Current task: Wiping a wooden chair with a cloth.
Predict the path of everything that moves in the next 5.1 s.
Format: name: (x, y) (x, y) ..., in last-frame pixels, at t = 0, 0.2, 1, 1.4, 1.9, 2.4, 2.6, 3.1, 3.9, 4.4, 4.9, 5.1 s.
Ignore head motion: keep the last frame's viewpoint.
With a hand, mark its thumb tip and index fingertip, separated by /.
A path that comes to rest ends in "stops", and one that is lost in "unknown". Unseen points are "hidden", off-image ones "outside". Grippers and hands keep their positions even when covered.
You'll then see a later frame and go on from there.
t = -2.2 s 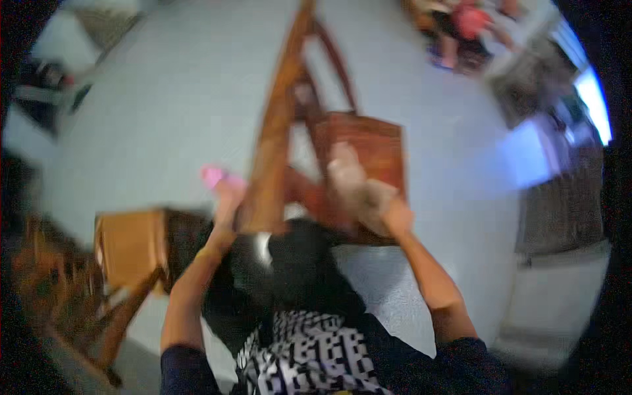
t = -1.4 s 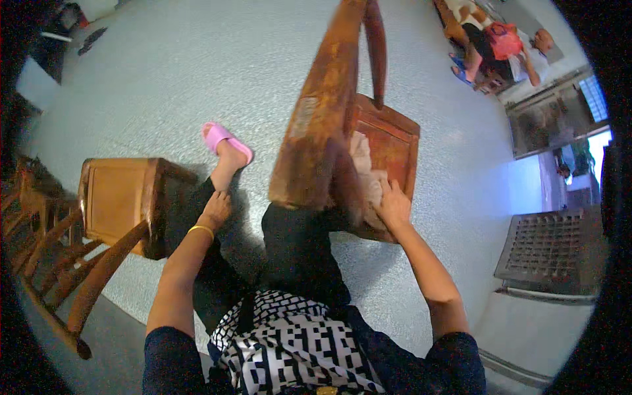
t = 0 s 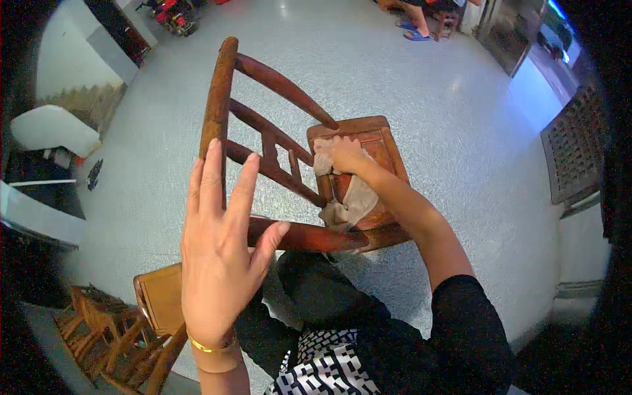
beige cloth: (348, 190) (348, 194) (378, 215) (367, 213) (371, 219) (374, 217) (374, 216) (396, 221) (377, 216) (396, 227) (394, 239) (408, 244)
reddish-brown wooden chair: (311, 173) (310, 175) (324, 195) (347, 193) (341, 200) (340, 200) (339, 200) (341, 209) (346, 201) stops
left hand: (271, 224)/(252, 160) (244, 221)/(226, 159) (229, 200)/(214, 132) (249, 181)/(242, 117) (244, 175)/(232, 117) (246, 172)/(234, 114) (247, 168)/(237, 111) (255, 163)/(240, 107) (246, 165)/(236, 111) stops
right hand: (336, 161)/(330, 150) (332, 165)/(333, 152) (391, 195)/(399, 181) (370, 163)/(375, 151) (372, 197)/(386, 180) (381, 185)/(382, 176) (378, 180)/(381, 170) (414, 210)/(422, 201) (374, 192)/(382, 184) (418, 206)/(428, 199) (409, 238)/(416, 225) (432, 221)/(432, 217)

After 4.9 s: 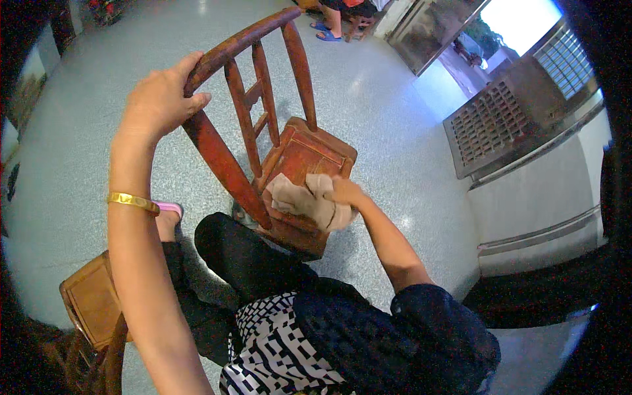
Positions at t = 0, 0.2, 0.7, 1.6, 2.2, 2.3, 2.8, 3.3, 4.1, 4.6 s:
beige cloth: (313, 200) (327, 205) (318, 199) (320, 207) (315, 191) (306, 193) (285, 216) (286, 208) stops
left hand: (198, 97)/(196, 52) (195, 98)/(192, 53) (190, 97)/(189, 55) (198, 93)/(193, 53) (195, 89)/(193, 55) (193, 93)/(192, 58) (188, 93)/(185, 54) (185, 98)/(185, 60) (190, 93)/(187, 57) (184, 90)/(182, 57)
right hand: (328, 196)/(332, 186) (347, 181)/(346, 180) (342, 173)/(333, 177) (318, 183)/(330, 180) (302, 154)/(313, 145) (285, 156)/(301, 145) (271, 217)/(272, 204) (280, 132)/(280, 128) (286, 187)/(276, 168) (269, 168)/(258, 158)

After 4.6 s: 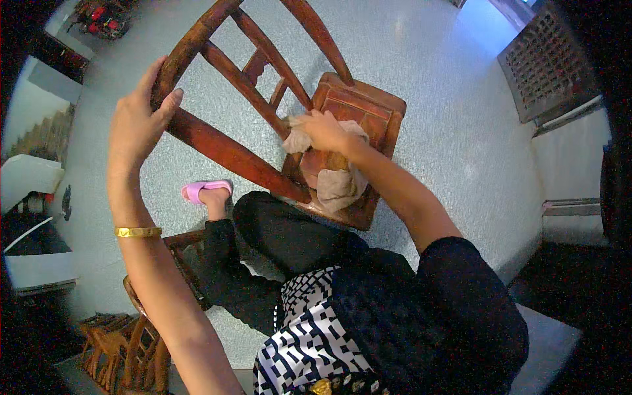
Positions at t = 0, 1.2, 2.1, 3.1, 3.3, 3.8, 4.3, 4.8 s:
beige cloth: (334, 170) (335, 191) (340, 162) (384, 190) (413, 148) (375, 102) (366, 116) (369, 121)
reddish-brown wooden chair: (299, 123) (302, 133) (307, 137) (292, 146) (290, 146) (291, 147) (288, 147) (296, 141)
left hand: (174, 93)/(163, 62) (176, 90)/(161, 63) (198, 78)/(183, 51) (193, 86)/(176, 66) (195, 82)/(180, 61) (191, 87)/(173, 68) (193, 85)/(175, 63) (199, 73)/(180, 51)
right hand: (306, 134)/(292, 125) (313, 184)/(313, 178) (322, 145)/(316, 149) (372, 191)/(373, 194) (399, 129)/(396, 134) (399, 66)/(392, 62) (391, 130)/(393, 127) (395, 132)/(398, 133)

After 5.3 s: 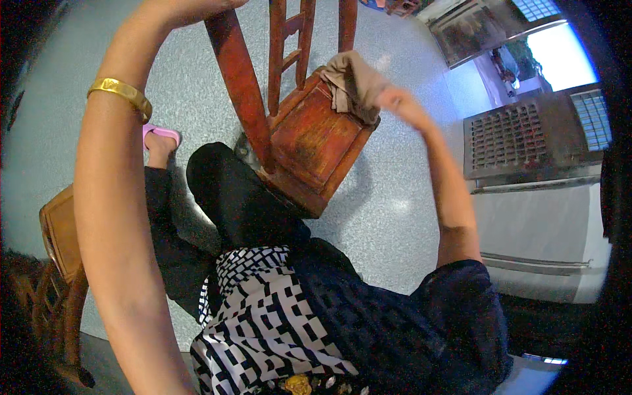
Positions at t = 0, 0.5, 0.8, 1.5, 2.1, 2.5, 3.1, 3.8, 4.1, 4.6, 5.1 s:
beige cloth: (354, 86) (354, 101) (340, 118) (342, 118) (340, 127) (340, 124) (333, 117) (329, 117) (338, 118) (278, 71) (271, 112)
reddish-brown wooden chair: (289, 107) (287, 118) (279, 125) (285, 128) (295, 125) (310, 121) (309, 112) (310, 102) (312, 91) (310, 66) (307, 68)
left hand: outside (247, 0)/outside (243, 1)/outside outside outside (247, 1)/outside outside outside outside outside outside
right hand: (379, 100)/(376, 99) (361, 135)/(361, 134) (333, 177)/(329, 173) (337, 170)/(334, 168) (330, 192)/(325, 190) (331, 192)/(326, 189) (266, 157)/(262, 150) (273, 156)/(268, 147) (295, 165)/(290, 164) (216, 33)/(251, 4) (237, 112)/(259, 85)

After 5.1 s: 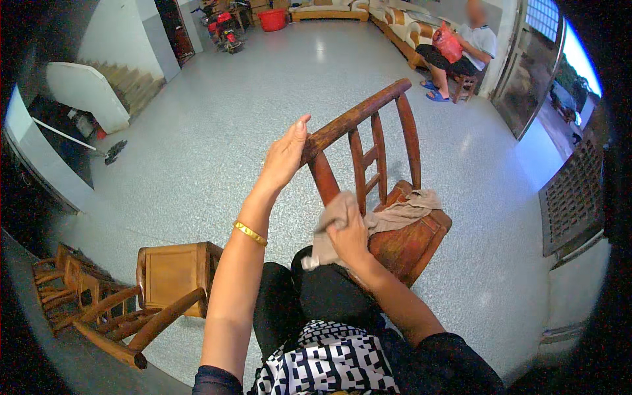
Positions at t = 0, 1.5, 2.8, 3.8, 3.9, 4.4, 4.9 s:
beige cloth: (355, 222) (383, 233) (398, 205) (403, 204) (415, 205) (395, 188) (391, 183)
reddish-brown wooden chair: (375, 193) (368, 217) (376, 204) (369, 209) (380, 209) (373, 212) (377, 206)
left hand: (301, 125)/(307, 119) (304, 134)/(305, 123) (302, 139)/(311, 128) (293, 141)/(304, 137) (308, 135)/(319, 130) (300, 141)/(310, 135) (303, 140)/(313, 134)
right hand: (331, 222)/(347, 202) (380, 239)/(378, 235) (387, 212)/(387, 200) (371, 196)/(375, 195) (387, 206)/(392, 193) (393, 167)/(390, 156) (375, 151)/(373, 147)

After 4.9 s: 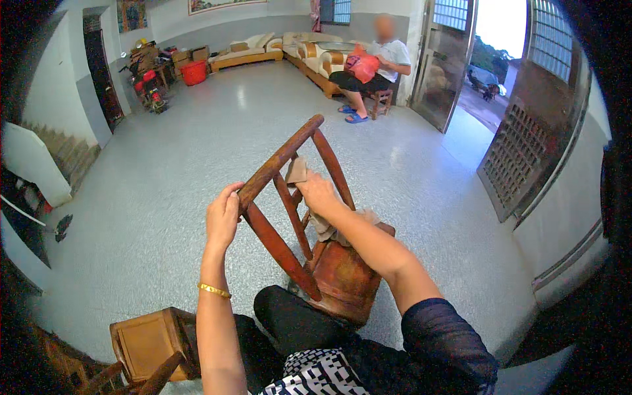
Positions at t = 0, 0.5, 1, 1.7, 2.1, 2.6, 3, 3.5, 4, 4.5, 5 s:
right hand: (305, 188)/(301, 184) (307, 194)/(305, 188) (311, 173)/(306, 167) (311, 184)/(301, 178) (304, 184)/(300, 180) (306, 189)/(303, 183) (305, 189)/(304, 184) (304, 190)/(304, 185) (304, 195)/(302, 192) (300, 194)/(299, 190) (298, 209)/(299, 208)

